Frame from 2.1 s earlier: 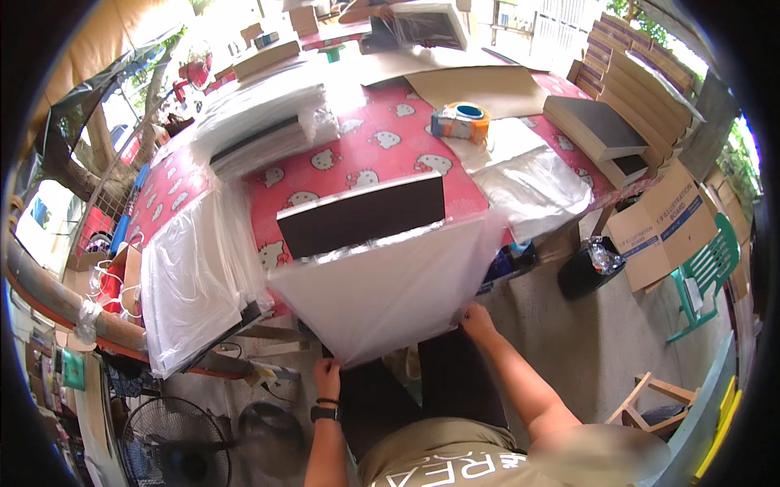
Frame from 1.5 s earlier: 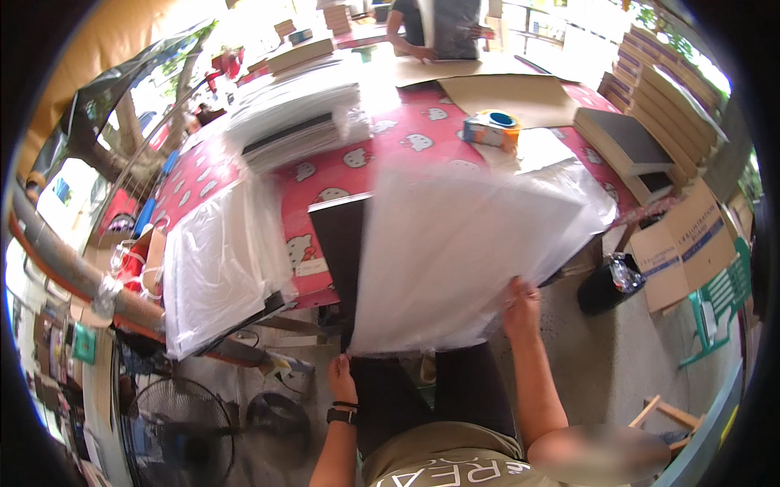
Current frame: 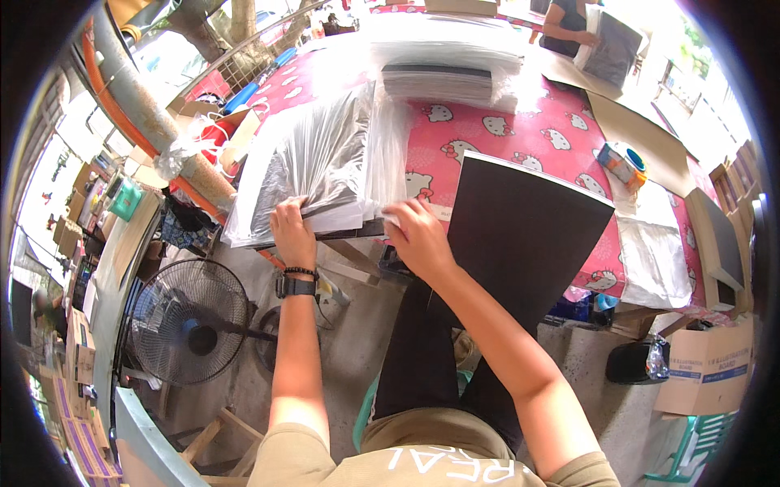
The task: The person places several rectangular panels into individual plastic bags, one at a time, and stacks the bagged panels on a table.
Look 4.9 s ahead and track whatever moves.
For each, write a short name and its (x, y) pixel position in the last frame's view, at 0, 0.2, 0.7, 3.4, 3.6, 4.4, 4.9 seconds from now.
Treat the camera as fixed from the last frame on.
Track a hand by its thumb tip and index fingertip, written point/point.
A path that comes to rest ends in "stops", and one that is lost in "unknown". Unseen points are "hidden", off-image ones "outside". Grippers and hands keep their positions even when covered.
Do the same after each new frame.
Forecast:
black and white rectangular panel: (317, 164) (319, 162) (320, 163) (338, 168) stops
clear plastic bag: (317, 159) (319, 158) (320, 160) (341, 166) stops
right hand: (393, 227)/(393, 216) (374, 203)/(376, 194) (383, 235)/(387, 229) (487, 345)/(483, 345) stops

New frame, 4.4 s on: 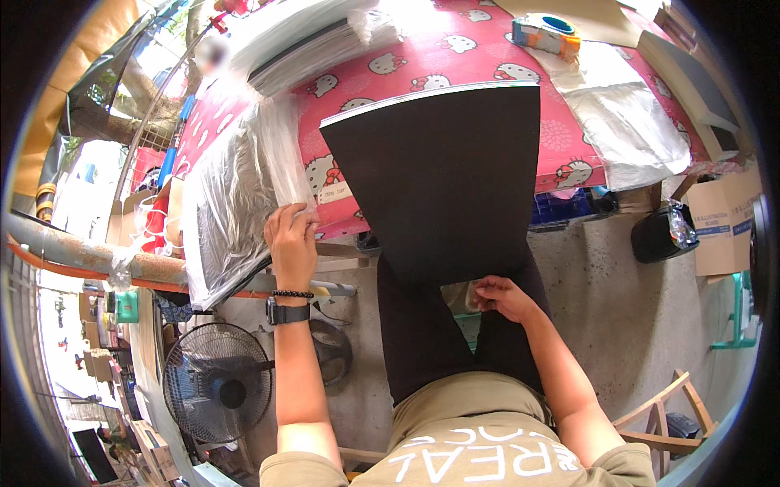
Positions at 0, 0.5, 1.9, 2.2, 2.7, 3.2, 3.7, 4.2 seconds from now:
clear plastic bag: (615, 122) (615, 122) (634, 116) (634, 122) (571, 297) (528, 300) (499, 302) (497, 349)
left hand: (314, 227)/(313, 219) (328, 235)/(325, 231) (400, 307)/(398, 296) (411, 307)/(409, 296) (508, 308)/(503, 262) (476, 257)/(478, 263) (431, 293)/(442, 281) (458, 328)/(464, 339)
right hand: (480, 289)/(476, 290) (481, 288)/(477, 288) (623, 152)/(620, 149) (600, 174)/(595, 170) (479, 273)/(479, 272) (496, 262)/(498, 259) (593, 246)/(577, 261) (483, 330)/(491, 323)

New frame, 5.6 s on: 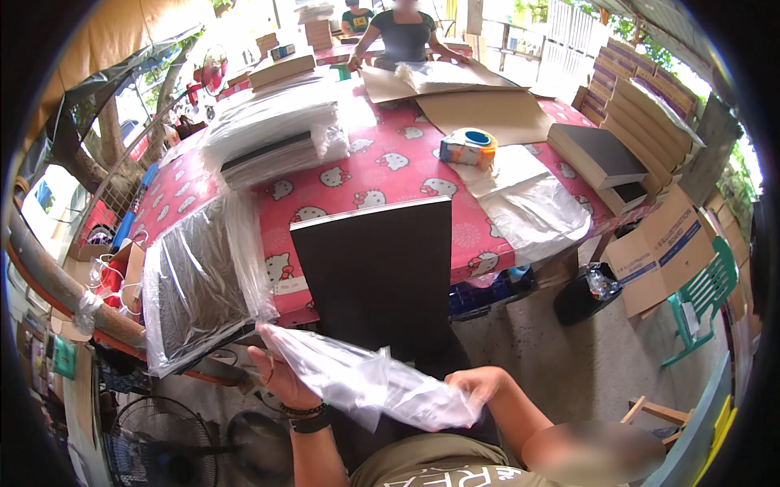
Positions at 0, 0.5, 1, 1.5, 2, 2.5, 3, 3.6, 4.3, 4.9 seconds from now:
black and white rectangular panel: (379, 282) (379, 282) (381, 296) (383, 294) (388, 320) (430, 410) (439, 431) (438, 406) (285, 273) (192, 282)
clear plastic bag: (372, 384) (392, 294) (380, 250) (380, 268) (389, 317) (432, 414) (442, 435) (438, 411) (280, 269) (192, 276)
left hand: (247, 352)/(267, 327) (304, 319)/(302, 294) (284, 272)/(288, 242) (288, 299)/(294, 300) (303, 337)/(313, 338) (332, 372)/(331, 382) (334, 355)/(327, 361) (358, 382)/(359, 374) (257, 361)/(250, 346) (207, 329)/(209, 314)
right hand: (472, 422)/(456, 418) (482, 264)/(472, 240) (463, 229)/(459, 219) (472, 264)/(465, 261) (471, 322)/(472, 322) (452, 344)/(448, 342) (463, 334)/(464, 323) (448, 359)/(445, 345) (349, 384)/(347, 379) (408, 384)/(410, 382)

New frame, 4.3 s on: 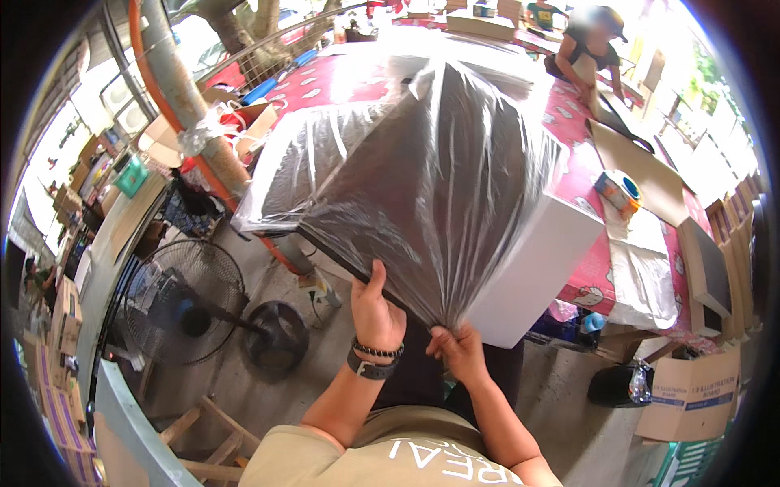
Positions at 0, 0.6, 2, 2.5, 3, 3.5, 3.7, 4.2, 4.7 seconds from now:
black and white rectangular panel: (433, 201) (327, 161) (330, 175) (333, 172) stops
clear plastic bag: (435, 195) (329, 157) (333, 170) stops
clear plastic bag: (640, 268) (640, 268) (640, 268) (640, 268) (640, 268) (640, 268) (642, 271) (642, 279) (597, 344)
left hand: (375, 262)/(373, 246) (323, 209)/(334, 196) (339, 214)/(332, 203) (328, 211)/(328, 203) (329, 208)/(329, 200) (422, 334)/(423, 330) (422, 329)/(424, 321) (425, 331)/(426, 321) (529, 364)/(537, 334)
right hand: (434, 331)/(433, 326) (471, 361)/(472, 361) (403, 216)/(409, 214) (401, 216)/(405, 215) (416, 305)/(419, 309) (616, 313)/(623, 305) (620, 309)/(623, 305) (615, 311)/(612, 307) (528, 342)/(529, 336)

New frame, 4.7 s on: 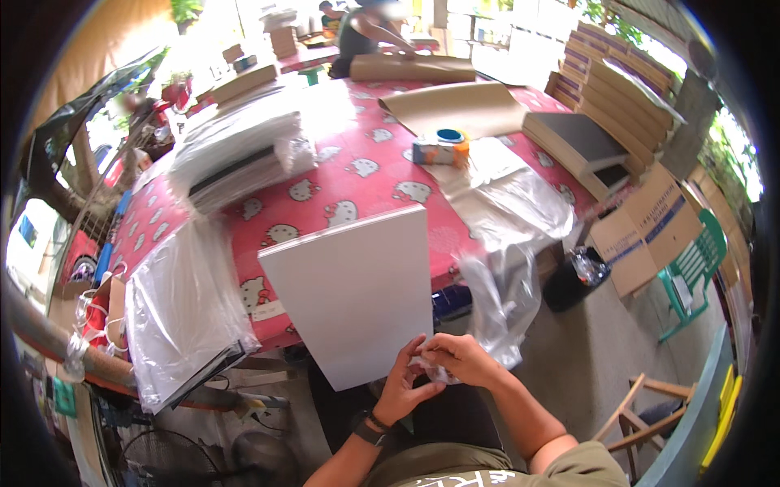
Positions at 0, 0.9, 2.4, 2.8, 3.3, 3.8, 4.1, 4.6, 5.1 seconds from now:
black and white rectangular panel: (360, 295) (360, 295) (360, 295) (360, 295) (360, 295) (360, 295) (360, 295) (360, 295) (363, 313)
clear plastic bag: (502, 304) (450, 352) (490, 377) (378, 402) (419, 372) (395, 356) (432, 358) (423, 349) (371, 286)
left hand: (440, 379)/(430, 347) (396, 356)/(400, 353) (407, 403)/(400, 379) (279, 383)/(293, 372) (302, 392)/(332, 372) (270, 382)/(294, 370) (339, 432)/(356, 412) (336, 387)/(332, 351) (282, 304)/(265, 278)
right hand: (430, 357)/(427, 350) (410, 354)/(413, 352) (379, 389)/(385, 384) (457, 443)/(445, 439) (487, 371)/(476, 368) (485, 335)/(459, 327) (526, 293)/(508, 307) (512, 317)/(494, 294) (456, 270)/(444, 243)

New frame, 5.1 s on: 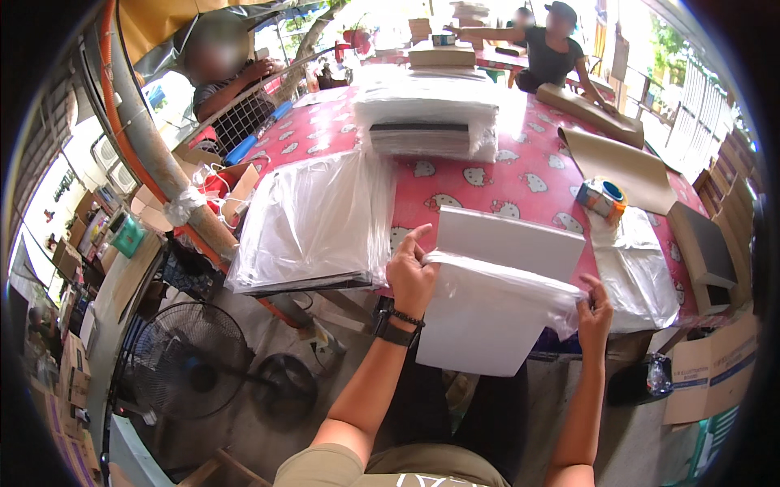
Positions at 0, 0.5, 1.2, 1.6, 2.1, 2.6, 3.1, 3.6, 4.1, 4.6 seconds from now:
black and white rectangular panel: (487, 304) (488, 299) (489, 312) (496, 322) (492, 304) (485, 384) (464, 430) (470, 426) (521, 265) (459, 206)
clear plastic bag: (502, 286) (501, 260) (504, 287) (508, 313) (496, 294) (494, 387) (464, 437) (473, 432) (526, 259) (463, 200)
left hand: (430, 260)/(428, 231) (441, 239)/(435, 207) (429, 262)/(430, 245) (422, 273)/(426, 275) (409, 311)/(411, 308) (407, 354)/(409, 348) (412, 351)/(410, 345) (408, 351)/(407, 342) (445, 349)/(446, 326) (395, 306)/(384, 288)
right hand: (580, 306)/(581, 279) (573, 276)/(581, 243) (597, 302)/(600, 296) (607, 313)/(611, 317) (556, 338)/(555, 333) (525, 371)/(525, 369) (529, 376)/(533, 367) (513, 394)/(513, 381) (531, 358)/(528, 361) (441, 391)/(438, 389)

